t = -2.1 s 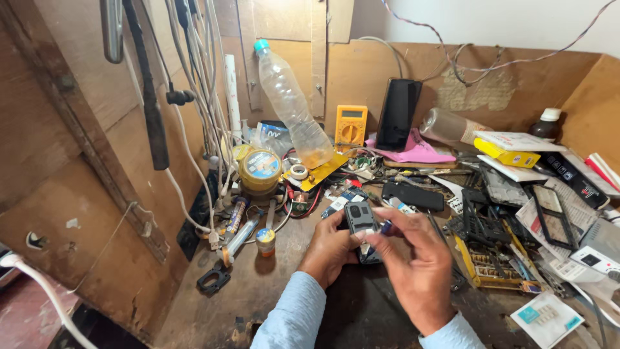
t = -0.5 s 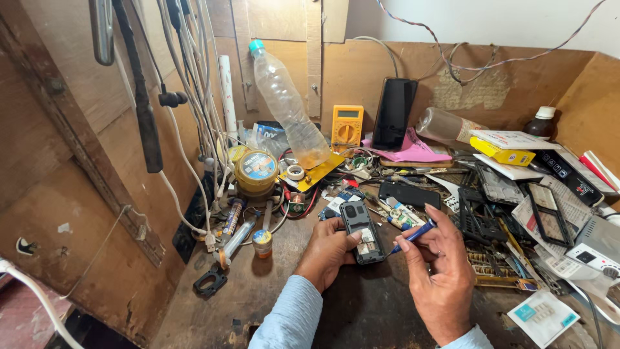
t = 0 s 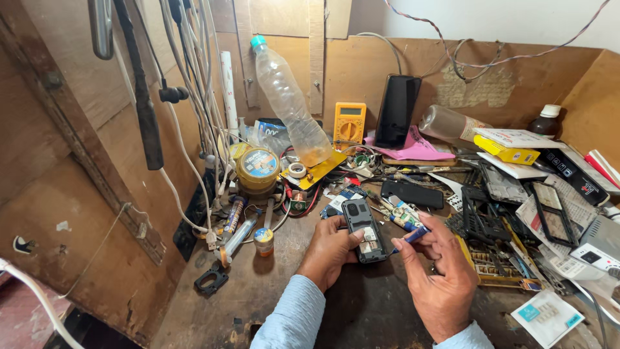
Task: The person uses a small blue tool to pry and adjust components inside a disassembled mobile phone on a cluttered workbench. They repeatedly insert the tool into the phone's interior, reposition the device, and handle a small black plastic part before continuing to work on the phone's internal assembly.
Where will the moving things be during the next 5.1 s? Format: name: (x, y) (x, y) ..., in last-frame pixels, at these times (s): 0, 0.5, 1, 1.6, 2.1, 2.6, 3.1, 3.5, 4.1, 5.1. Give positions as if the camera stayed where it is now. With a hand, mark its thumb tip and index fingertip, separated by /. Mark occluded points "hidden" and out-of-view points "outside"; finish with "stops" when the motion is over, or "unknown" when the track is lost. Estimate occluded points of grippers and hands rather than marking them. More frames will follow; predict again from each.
small black phone with open back: (364, 231) (361, 229) (363, 231) (367, 232) (366, 233) (367, 233) (366, 235) (365, 237) (362, 227) (396, 236)
small blue screwdriver: (410, 238) (405, 236) (404, 241) (409, 239) (408, 241) (410, 235) (410, 242) (413, 242) (456, 255) (474, 256)
left hand: (363, 229)/(363, 223) (361, 228)/(361, 222) (362, 230)/(362, 222) (365, 232)/(365, 223) (365, 232)/(365, 224) (365, 233)/(366, 224) (366, 234)/(366, 226) (364, 235)/(364, 226) (345, 221)/(360, 211) (398, 248)/(389, 232)
right hand: (400, 243)/(424, 213) (395, 241)/(418, 211) (398, 248)/(410, 214) (401, 239)/(417, 214) (409, 234)/(414, 207) (402, 241)/(411, 208) (407, 237)/(412, 208) (413, 243)/(426, 204) (456, 256)/(482, 222) (471, 257)/(497, 225)

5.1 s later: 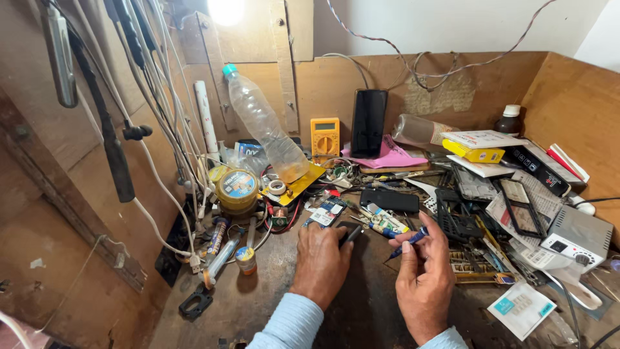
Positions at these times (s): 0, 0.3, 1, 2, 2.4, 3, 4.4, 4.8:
small black phone with open back: (349, 234) (348, 233) (340, 232) (323, 237) (317, 235) (316, 237) (305, 232) (312, 235)
small blue screwdriver: (408, 243) (409, 242) (407, 242) (403, 241) (381, 224) (360, 227) (301, 217) (308, 213)
left hand: (350, 243)/(343, 230) (349, 240)/(342, 229) (341, 235)/(334, 224) (313, 231)/(328, 227) (307, 230)/(322, 224) (304, 233)/(318, 227) (309, 248)/(312, 225) (311, 248)/(315, 230)
right hand: (406, 244)/(424, 214) (407, 242)/(425, 213) (406, 242)/(423, 212) (394, 244)/(402, 227) (375, 226)/(385, 210) (359, 229)/(362, 223) (295, 226)/(301, 193) (302, 218)/(307, 188)

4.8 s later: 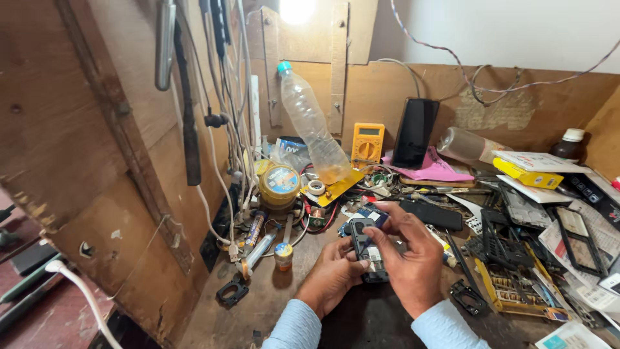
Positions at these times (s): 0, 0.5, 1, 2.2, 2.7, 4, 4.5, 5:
small blue screwdriver: (377, 229) (379, 235) (378, 235) (382, 232) (456, 266) (446, 263) (417, 230) (405, 229)
left hand: (367, 263)/(371, 244) (369, 266)/(371, 246) (370, 269)/(375, 252) (368, 270)/(373, 251) (360, 248)/(375, 239) (383, 263)/(380, 239) (375, 259)/(376, 234) (373, 255)/(375, 231)
right hand: (369, 233)/(379, 202) (379, 230)/(382, 200) (372, 231)/(377, 202) (384, 235)/(391, 193) (457, 268)/(480, 232) (445, 265)/(462, 233) (408, 232)/(434, 200) (397, 231)/(418, 201)

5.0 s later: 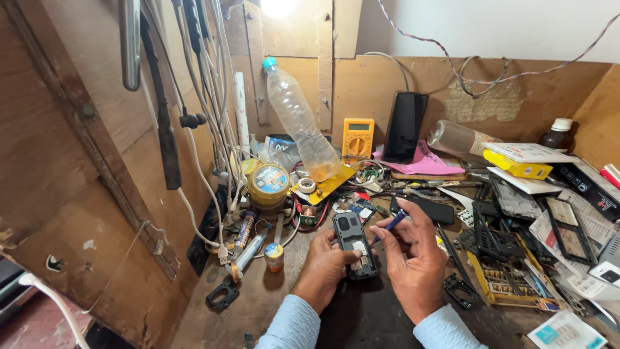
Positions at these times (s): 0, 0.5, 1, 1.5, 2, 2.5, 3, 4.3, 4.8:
left hand: (359, 255)/(361, 230) (359, 255)/(359, 231) (359, 253)/(358, 229) (359, 252)/(359, 229) (358, 253)/(358, 230) (361, 255)/(359, 232) (362, 261)/(362, 242) stops

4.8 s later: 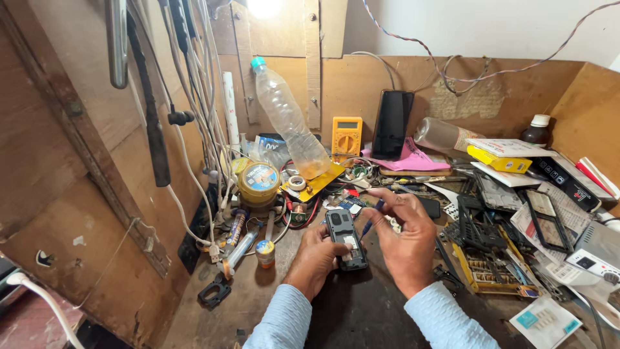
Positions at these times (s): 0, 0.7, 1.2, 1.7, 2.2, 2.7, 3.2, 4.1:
small black phone with open back: (346, 238) (346, 241) (347, 243) (347, 244) (367, 219) (383, 219) (371, 218) (324, 235)
small blue screwdriver: (372, 218) (372, 219) (376, 218) (397, 227) (416, 233) (420, 231) (418, 234) (426, 262)
left hand: (349, 247)/(349, 231) (349, 249)/(348, 232) (350, 252)/(350, 234) (350, 252)/(352, 236) (360, 230)/(359, 212) (366, 233)/(371, 215) (361, 230)/(363, 214) (332, 239)/(329, 230)
right hand: (366, 213)/(373, 187) (365, 217)/(373, 187) (373, 220)/(381, 185) (398, 230)/(416, 193) (415, 236)/(438, 202) (415, 233)/(438, 201) (414, 238)/(437, 205) (407, 279)/(422, 275)

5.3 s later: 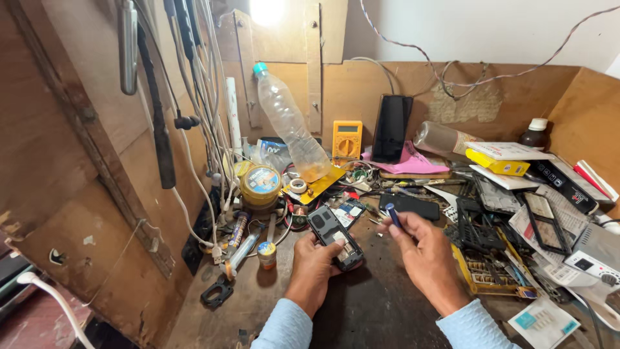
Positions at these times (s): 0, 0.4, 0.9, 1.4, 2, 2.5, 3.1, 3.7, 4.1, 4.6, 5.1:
small black phone with open back: (335, 238) (333, 236) (333, 238) (330, 236) (326, 236) (335, 245) (342, 257) (340, 256) (338, 258) (343, 263) (341, 263)
small blue screwdriver: (395, 218) (385, 227) (377, 234) (368, 232) (345, 248) (387, 222) (380, 195) (369, 202) (362, 207) stops
left hand: (341, 241)/(341, 230) (340, 237)/(339, 231) (340, 239)/(338, 230) (336, 239)/(333, 231) (336, 241)/(332, 231) (332, 234)/(326, 223) (342, 239)/(339, 219) (342, 239)/(338, 220) (340, 240)/(337, 223) (343, 244)/(342, 227) (342, 244)/(340, 229)
right hand: (393, 230)/(386, 225) (379, 229)/(392, 206) (372, 236)/(388, 207) (362, 237)/(379, 204) (340, 256)/(351, 224) (379, 226)/(405, 190) (371, 201)/(396, 166) (360, 206)/(379, 177) (356, 211)/(370, 183) (362, 215)/(377, 182) (356, 218)/(371, 183)

